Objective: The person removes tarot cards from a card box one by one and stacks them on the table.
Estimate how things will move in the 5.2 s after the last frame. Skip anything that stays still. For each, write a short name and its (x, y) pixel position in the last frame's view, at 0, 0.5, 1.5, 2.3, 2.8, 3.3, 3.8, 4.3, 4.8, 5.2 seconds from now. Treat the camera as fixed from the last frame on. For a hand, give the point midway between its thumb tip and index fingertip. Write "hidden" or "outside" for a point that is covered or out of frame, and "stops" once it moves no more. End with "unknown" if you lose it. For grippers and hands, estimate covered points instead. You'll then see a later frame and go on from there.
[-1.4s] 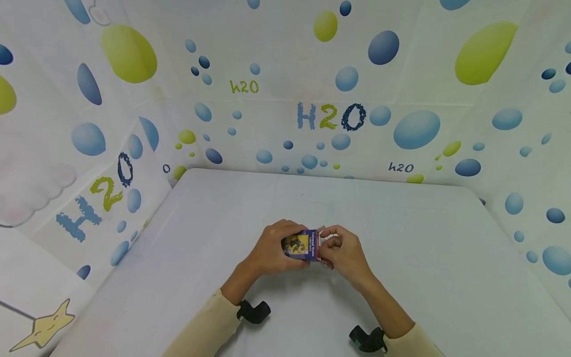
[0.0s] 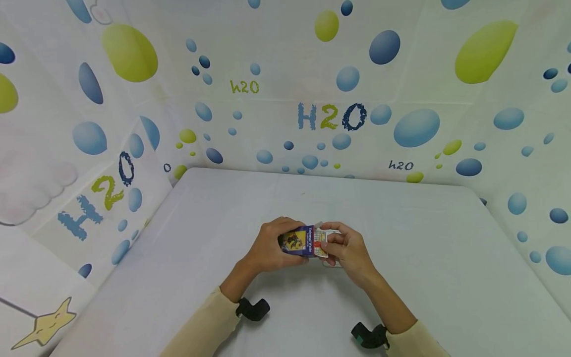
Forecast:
blue and yellow tarot card box: (296, 241) (295, 240) (294, 237) (291, 235) (289, 234) (288, 231) (287, 230) stops
left hand: (301, 243) (300, 242) (299, 240) (297, 237) (296, 236) (295, 233) (293, 230) (293, 228) stops
right hand: (313, 236) (313, 236) (316, 234) (321, 232) (321, 232) (323, 231) (325, 231) stops

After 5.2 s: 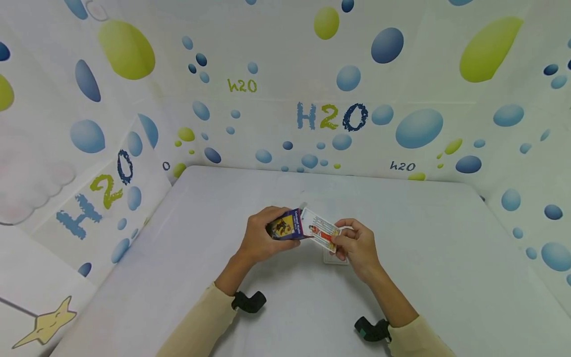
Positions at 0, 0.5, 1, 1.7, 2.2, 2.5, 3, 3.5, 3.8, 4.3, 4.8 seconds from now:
blue and yellow tarot card box: (284, 226) (288, 230) (291, 234) (294, 241) (293, 240) (290, 236) (287, 231) stops
tarot card with red-robed figure: (321, 232) (324, 234) (326, 242) (328, 253) (328, 250) (328, 244) (333, 237) (335, 238) stops
left hand: (289, 226) (292, 231) (295, 236) (298, 245) (297, 243) (294, 238) (291, 233) stops
right hand: (327, 233) (326, 233) (324, 236) (322, 245) (323, 241) (324, 236) (331, 230) (332, 232) (332, 235) stops

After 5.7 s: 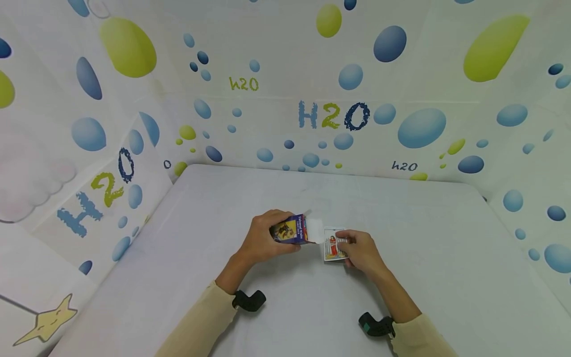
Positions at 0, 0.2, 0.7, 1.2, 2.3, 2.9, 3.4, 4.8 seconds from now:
blue and yellow tarot card box: (287, 230) (288, 230) (287, 229) hidden (288, 229) (289, 231) (293, 234) (301, 241)
right hand: (330, 240) (329, 240) (329, 240) (332, 238) (333, 235) (338, 230) (328, 229) (314, 237)

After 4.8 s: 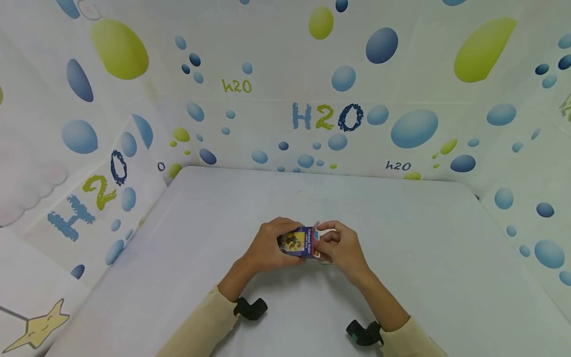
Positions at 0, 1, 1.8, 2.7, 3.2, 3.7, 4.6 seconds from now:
blue and yellow tarot card box: (295, 242) (286, 235) (281, 231) (279, 228) (279, 228) (286, 236) (285, 237)
left hand: (299, 245) (291, 237) (287, 232) (283, 229) (284, 229) (290, 237) (289, 239)
right hand: (309, 237) (312, 231) (316, 231) (319, 231) (322, 230) (317, 234) (318, 244)

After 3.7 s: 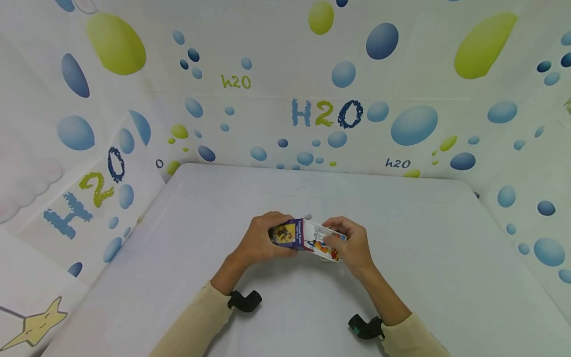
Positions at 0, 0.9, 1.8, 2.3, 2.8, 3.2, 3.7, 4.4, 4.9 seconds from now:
right hand: (317, 232) (317, 242) (323, 229) (324, 231) (325, 235) (324, 238) (323, 238) (323, 233) (310, 243)

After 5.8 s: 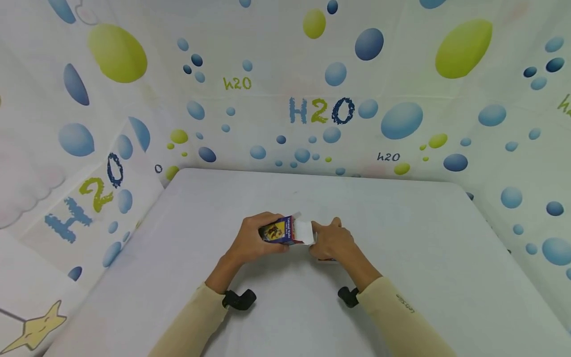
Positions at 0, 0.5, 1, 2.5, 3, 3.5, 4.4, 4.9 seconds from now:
blue and yellow tarot card box: (277, 231) (275, 231) (279, 233) (286, 238) (287, 237) (288, 236) (284, 233) (280, 229)
left hand: (280, 232) (281, 232) (283, 236) (289, 239) unknown
right hand: (306, 236) (305, 236) (307, 227) (299, 234) (299, 237) (300, 233) (304, 226) (313, 223)

